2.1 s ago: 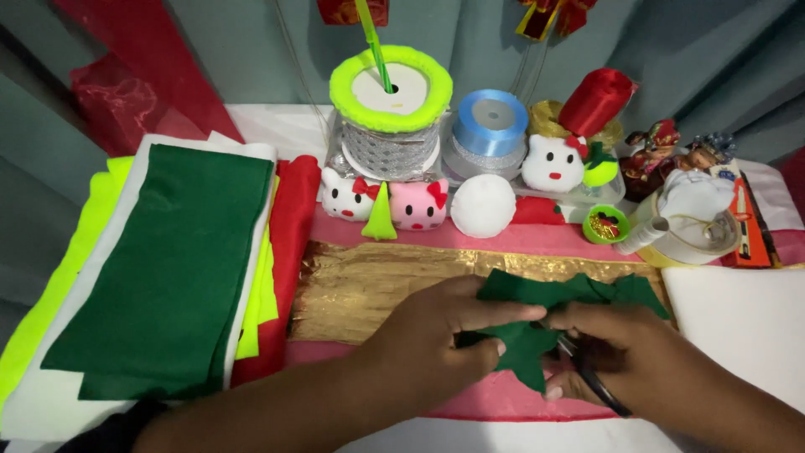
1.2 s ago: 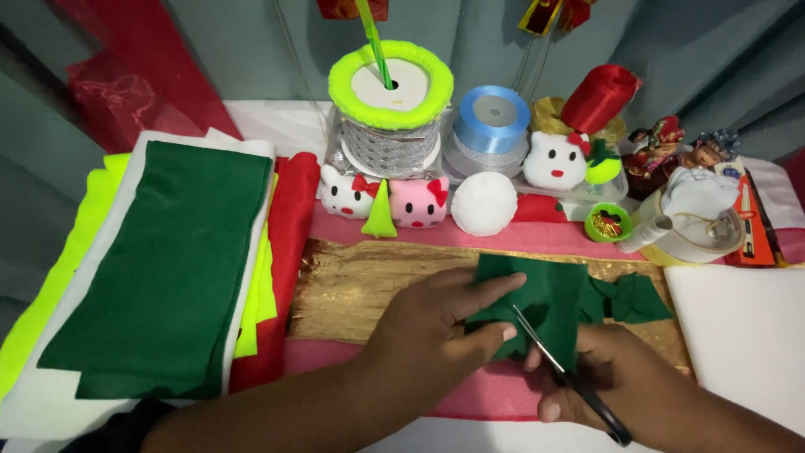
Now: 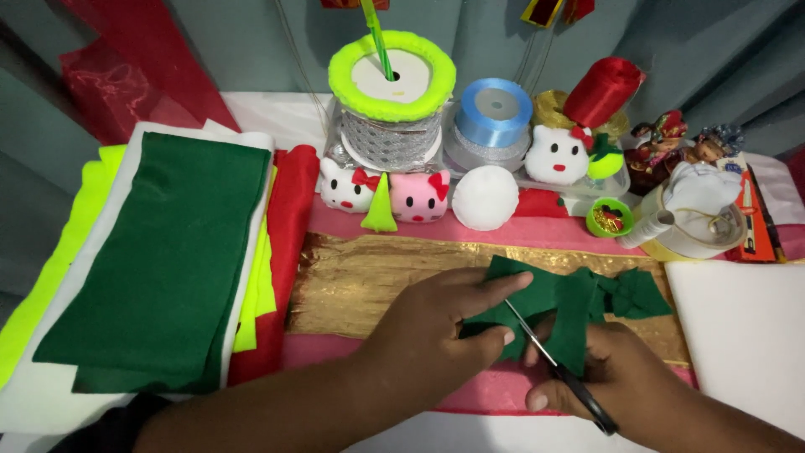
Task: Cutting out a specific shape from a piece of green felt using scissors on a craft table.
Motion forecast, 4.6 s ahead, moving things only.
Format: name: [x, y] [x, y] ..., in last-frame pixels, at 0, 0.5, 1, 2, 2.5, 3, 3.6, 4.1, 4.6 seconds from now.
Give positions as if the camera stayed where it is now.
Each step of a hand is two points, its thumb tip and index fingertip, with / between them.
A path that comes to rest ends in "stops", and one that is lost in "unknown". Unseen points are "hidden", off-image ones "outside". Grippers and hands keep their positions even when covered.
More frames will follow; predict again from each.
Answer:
black-handled scissors: [556, 364] [554, 364] [553, 365] [558, 377] [560, 376] [577, 364] [607, 366] [653, 305] [604, 347]
green felt piece: [518, 308] [512, 309] [510, 315] [510, 334] [510, 334] [516, 315] [529, 364] [543, 331] [518, 338]
left hand: [497, 331]/[529, 275] [493, 336]/[528, 280] [489, 340]/[528, 285] [498, 363]/[542, 293] [497, 364]/[541, 294] [476, 321]/[516, 271] [530, 397]/[534, 277] [534, 368]/[553, 268] [520, 347]/[541, 311]
right hand: [525, 400]/[533, 369] [526, 404]/[534, 372] [526, 406]/[535, 372] [534, 415]/[534, 380] [536, 419]/[539, 382] [553, 404]/[548, 362] [558, 388]/[555, 340] [590, 318]/[615, 296] [555, 361]/[569, 334]

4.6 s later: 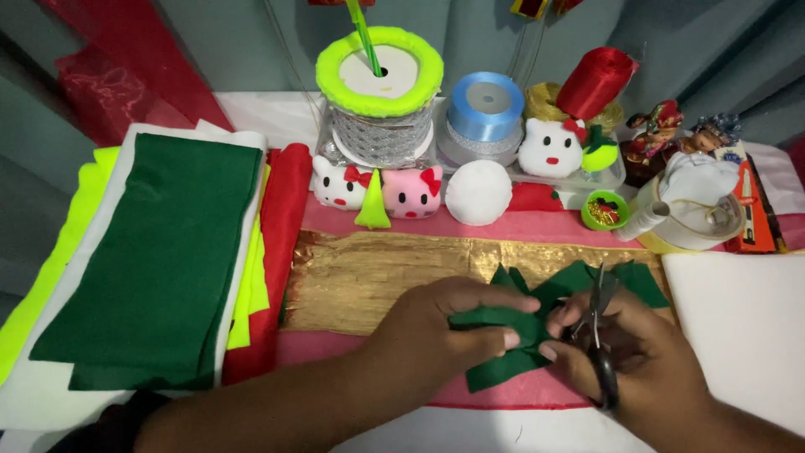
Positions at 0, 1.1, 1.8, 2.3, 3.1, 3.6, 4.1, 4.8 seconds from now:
black-handled scissors: [596, 340] [566, 362] [569, 361] [566, 362] [568, 365] [570, 375] [571, 380] [572, 391]
green felt piece: [509, 332] [507, 305] [505, 303] [505, 306] [507, 315] [507, 327] [509, 333] [507, 344]
left hand: [510, 341]/[531, 305] [499, 318]/[520, 283] [501, 317]/[520, 280] [494, 321]/[520, 281] [500, 337]/[524, 295] [502, 349]/[532, 308] [504, 359]/[537, 317] [484, 374]/[536, 340]
right hand: [547, 355]/[561, 328] [537, 405]/[539, 369] [539, 402]/[544, 370] [537, 404]/[543, 371] [542, 410]/[547, 372] [543, 423]/[554, 384] [548, 432]/[547, 388] [555, 446]/[557, 402]

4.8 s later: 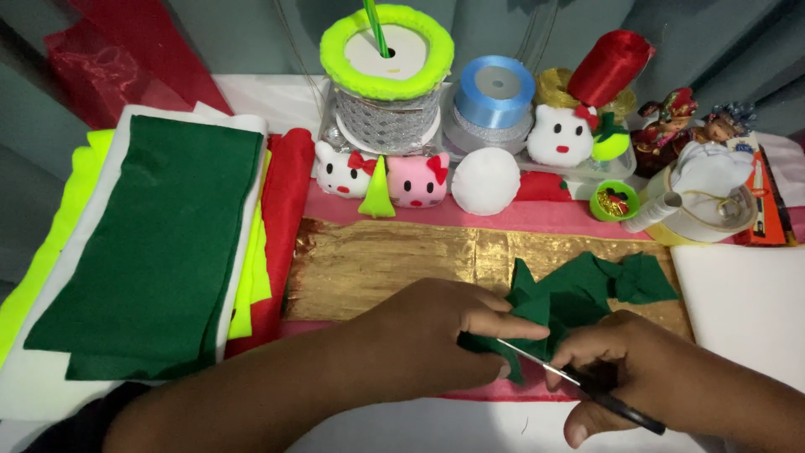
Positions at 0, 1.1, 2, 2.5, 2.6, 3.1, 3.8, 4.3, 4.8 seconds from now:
black-handled scissors: [579, 383] [560, 349] stops
green felt piece: [516, 335] [507, 286] [512, 298] [510, 297] [510, 297] [511, 296] [510, 299] [513, 303] [511, 308]
left hand: [492, 365]/[546, 331] [493, 287]/[509, 255] [510, 314]/[514, 242] [510, 310]/[517, 243] [511, 312]/[513, 240] [512, 307]/[501, 230] [506, 310]/[524, 260] [507, 314]/[525, 263] [493, 318]/[526, 264]
right hand: [560, 437]/[563, 393] [524, 381]/[556, 358] [521, 386]/[534, 358] [532, 381]/[531, 354] [536, 382]/[533, 355] [532, 379]/[533, 353] [530, 382]/[537, 356] stops

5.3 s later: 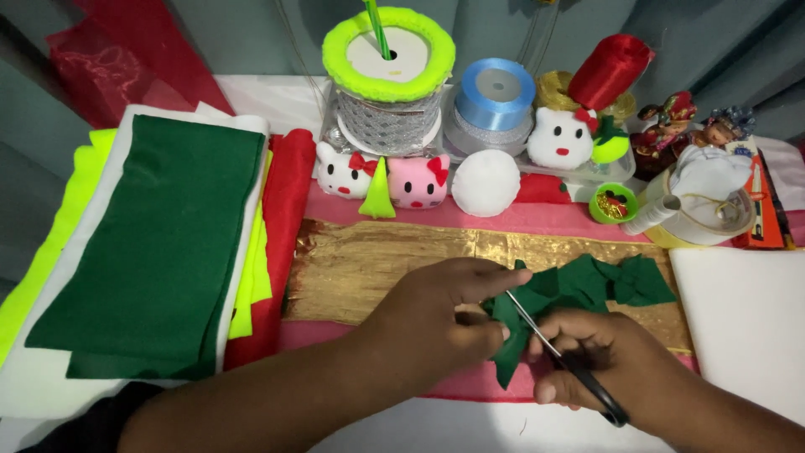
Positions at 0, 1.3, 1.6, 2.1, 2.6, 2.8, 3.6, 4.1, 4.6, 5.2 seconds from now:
black-handled scissors: [558, 355] [588, 332] [610, 319] [601, 327] [599, 355] [597, 359] [593, 366] [590, 365] [590, 362] [586, 358]
green felt piece: [508, 315] [507, 312] [512, 319] [515, 311] [494, 296] [497, 300] [498, 298] [496, 300] [495, 299] [491, 296]
left hand: [493, 328]/[527, 274] [494, 327]/[511, 237] [506, 342]/[522, 252] [504, 335]/[526, 251] [505, 308]/[504, 214] [517, 320]/[517, 219] [520, 317]/[517, 227] [515, 321]/[516, 226] [514, 317]/[515, 225] [510, 313]/[514, 223]
right hand: [531, 394]/[535, 362] [545, 357]/[554, 335] [556, 339]/[567, 312] [558, 349]/[569, 321] [567, 400]/[576, 359] [560, 405]/[566, 362] [556, 411]/[561, 366] stops

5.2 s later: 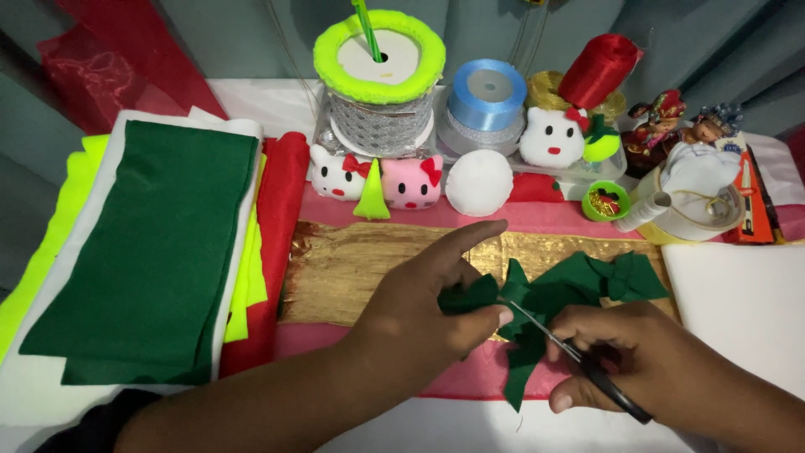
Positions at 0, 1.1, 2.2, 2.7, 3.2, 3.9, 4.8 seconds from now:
black-handled scissors: [579, 356] [592, 308] [671, 257] [641, 265] [650, 257] [722, 276] [615, 292]
green felt piece: [483, 296] [481, 292] [472, 259] [494, 263] [501, 274] [507, 287] [509, 296]
small green felt star: [630, 276] [630, 276] [627, 278] [617, 282] [617, 280] [639, 284] [550, 305]
left hand: [502, 312]/[505, 224] [483, 283]/[497, 235] [461, 266]/[472, 237] [479, 270]/[486, 256] [482, 271]/[484, 262] [488, 282]/[488, 272] [505, 311]/[511, 264]
right hand: [546, 405]/[555, 367] [553, 335]/[561, 303] [647, 272]/[650, 243] [647, 292]/[630, 257] [654, 288]/[641, 253] [668, 303]/[684, 265] [563, 290]/[590, 263]

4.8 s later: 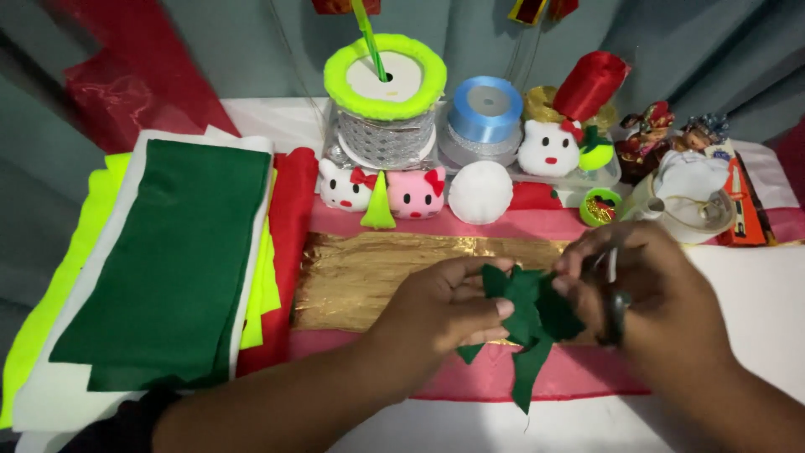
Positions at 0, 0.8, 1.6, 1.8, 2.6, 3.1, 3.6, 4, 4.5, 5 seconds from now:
black-handled scissors: [613, 289] [549, 377] [588, 279] [581, 279] [588, 285] [587, 280] [590, 279] [609, 267] [591, 273] [584, 274]
green felt piece: [512, 297] [500, 305] [504, 293] [508, 298] [514, 319] [517, 315] [522, 312] stops
small green felt star: [551, 296] [512, 309] [515, 294] [515, 299] [521, 316] [524, 314] [529, 312] [527, 306] stops
left hand: [509, 310]/[513, 267] [489, 262]/[517, 275] [496, 289]/[506, 257] [504, 299]/[506, 264] [498, 297]/[529, 295] [502, 279]/[524, 291] [512, 313]/[513, 300] [511, 304]/[503, 295] [508, 307]/[501, 298] [507, 300]/[514, 254]
right hand: [563, 289]/[587, 263] [520, 370]/[544, 376] [537, 296]/[559, 272] [533, 296]/[553, 269] [548, 312]/[557, 286] [549, 304]/[561, 278] [551, 304]/[561, 279] [556, 283]/[576, 253] [547, 297]/[558, 270] [543, 300]/[556, 272]

